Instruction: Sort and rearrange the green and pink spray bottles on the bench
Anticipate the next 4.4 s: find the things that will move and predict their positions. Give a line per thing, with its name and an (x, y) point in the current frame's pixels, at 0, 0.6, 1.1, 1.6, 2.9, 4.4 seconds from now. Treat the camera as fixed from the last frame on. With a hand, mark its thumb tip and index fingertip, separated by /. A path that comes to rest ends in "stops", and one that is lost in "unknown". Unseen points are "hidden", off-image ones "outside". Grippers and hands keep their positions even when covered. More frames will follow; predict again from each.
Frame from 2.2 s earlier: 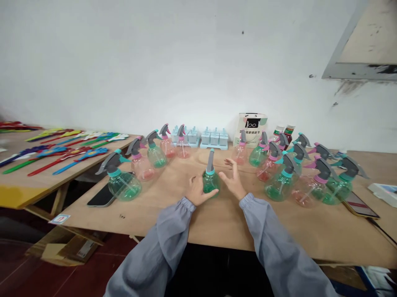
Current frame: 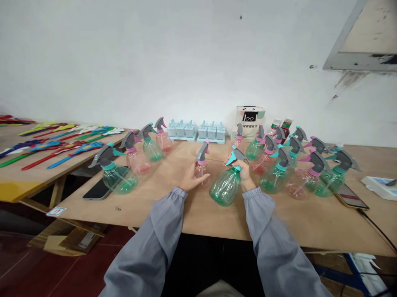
green spray bottle: (227, 182) (227, 181) (226, 178) (240, 171) (239, 156) (237, 153)
pink spray bottle: (202, 169) (202, 169) (201, 169) (201, 167) (202, 170) (224, 185)
right hand: (231, 162)/(225, 160) (232, 161)/(227, 159) (234, 160)/(232, 159) (240, 153)/(242, 154) (230, 162)/(244, 151) (225, 162)/(220, 158)

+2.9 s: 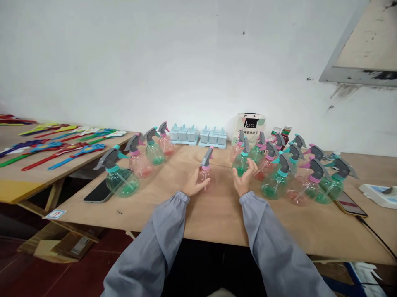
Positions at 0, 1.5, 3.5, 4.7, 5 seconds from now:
pink spray bottle: (205, 174) (227, 190) (226, 190) (247, 176) (247, 176)
green spray bottle: (121, 178) hidden (203, 169) (204, 169) (209, 174)
right hand: (233, 168)/(246, 157) (228, 167)/(223, 163) (232, 169)/(231, 170) (250, 167)/(264, 160) (205, 169)/(215, 153)

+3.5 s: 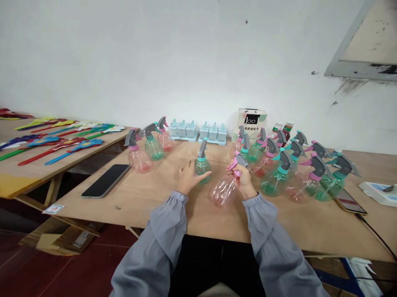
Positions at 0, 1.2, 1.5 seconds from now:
pink spray bottle: (225, 186) (247, 172) (247, 172)
right hand: (232, 166)/(230, 167) (250, 164)/(265, 156) (204, 165)/(214, 150)

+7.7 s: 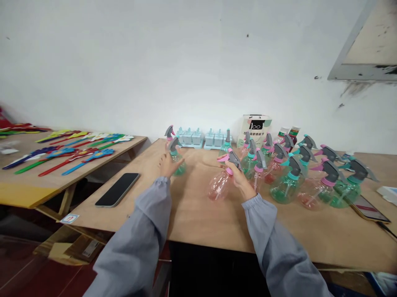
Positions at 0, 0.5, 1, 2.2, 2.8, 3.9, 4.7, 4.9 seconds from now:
pink spray bottle: (220, 182) (222, 191) (219, 193) (219, 184) (223, 179) (223, 154) stops
green spray bottle: (177, 161) (192, 175) (192, 175) (192, 176) (191, 176) (199, 177) (211, 184) (211, 185)
left hand: (183, 160)/(171, 152) (198, 176)/(186, 166) (197, 176)/(186, 167) (197, 176)/(187, 166) (196, 176)/(187, 166) (203, 183)/(195, 170) (178, 145)/(166, 138) (179, 148)/(170, 142)
right hand: (223, 162)/(220, 160) (227, 167)/(223, 167) (223, 169)/(221, 169) (220, 161)/(220, 156) (219, 176)/(229, 168) (204, 176)/(219, 159) (206, 175)/(205, 165) (204, 175)/(205, 164)

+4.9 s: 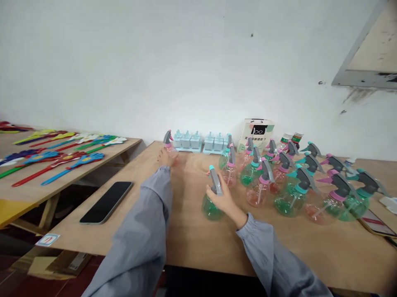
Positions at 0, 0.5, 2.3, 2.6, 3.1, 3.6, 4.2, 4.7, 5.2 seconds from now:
green spray bottle: (213, 200) (219, 199) (217, 204) (224, 199) (236, 197) (234, 192) stops
pink spray bottle: (169, 152) (187, 188) (188, 189) (188, 189) (189, 191) (192, 196) (205, 207) (211, 215) (211, 219)
left hand: (176, 153)/(166, 148) (195, 195)/(184, 181) (197, 198)/(186, 178) (197, 197)/(185, 178) (197, 198)/(186, 179) (194, 197)/(190, 182) (206, 178)/(210, 171) (207, 183)/(210, 180) (205, 178)/(208, 181)
right hand: (205, 188)/(205, 175) (221, 177)/(216, 172) (220, 178)/(218, 180) (223, 176)/(221, 171) (229, 178)/(236, 170) (232, 182)/(235, 178) (230, 189)/(236, 181) stops

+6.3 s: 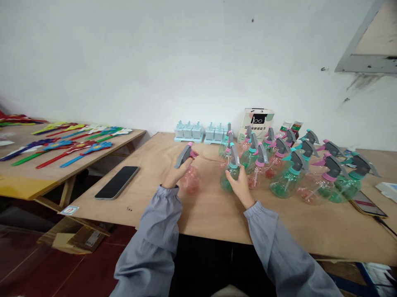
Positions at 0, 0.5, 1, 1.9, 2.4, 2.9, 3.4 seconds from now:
pink spray bottle: (226, 154) (226, 154) (226, 154) (226, 154) (229, 157) (228, 168) (229, 169)
green spray bottle: (231, 174) (231, 174) (229, 174) (218, 168) (203, 173) (202, 179) (197, 185)
pink spray bottle: (189, 175) (181, 175) (170, 141) (173, 137) stops
left hand: (193, 160)/(195, 157) (190, 175)/(181, 163) (176, 141)/(169, 141) (225, 168)/(218, 149) (203, 159)/(205, 150) (200, 157)/(202, 155) (198, 156)/(200, 161)
right hand: (227, 171)/(233, 165) (227, 171)/(233, 166) (224, 172)/(231, 164) (213, 175)/(219, 162) (224, 156)/(235, 146) (222, 170)/(228, 161) (222, 171)/(228, 162)

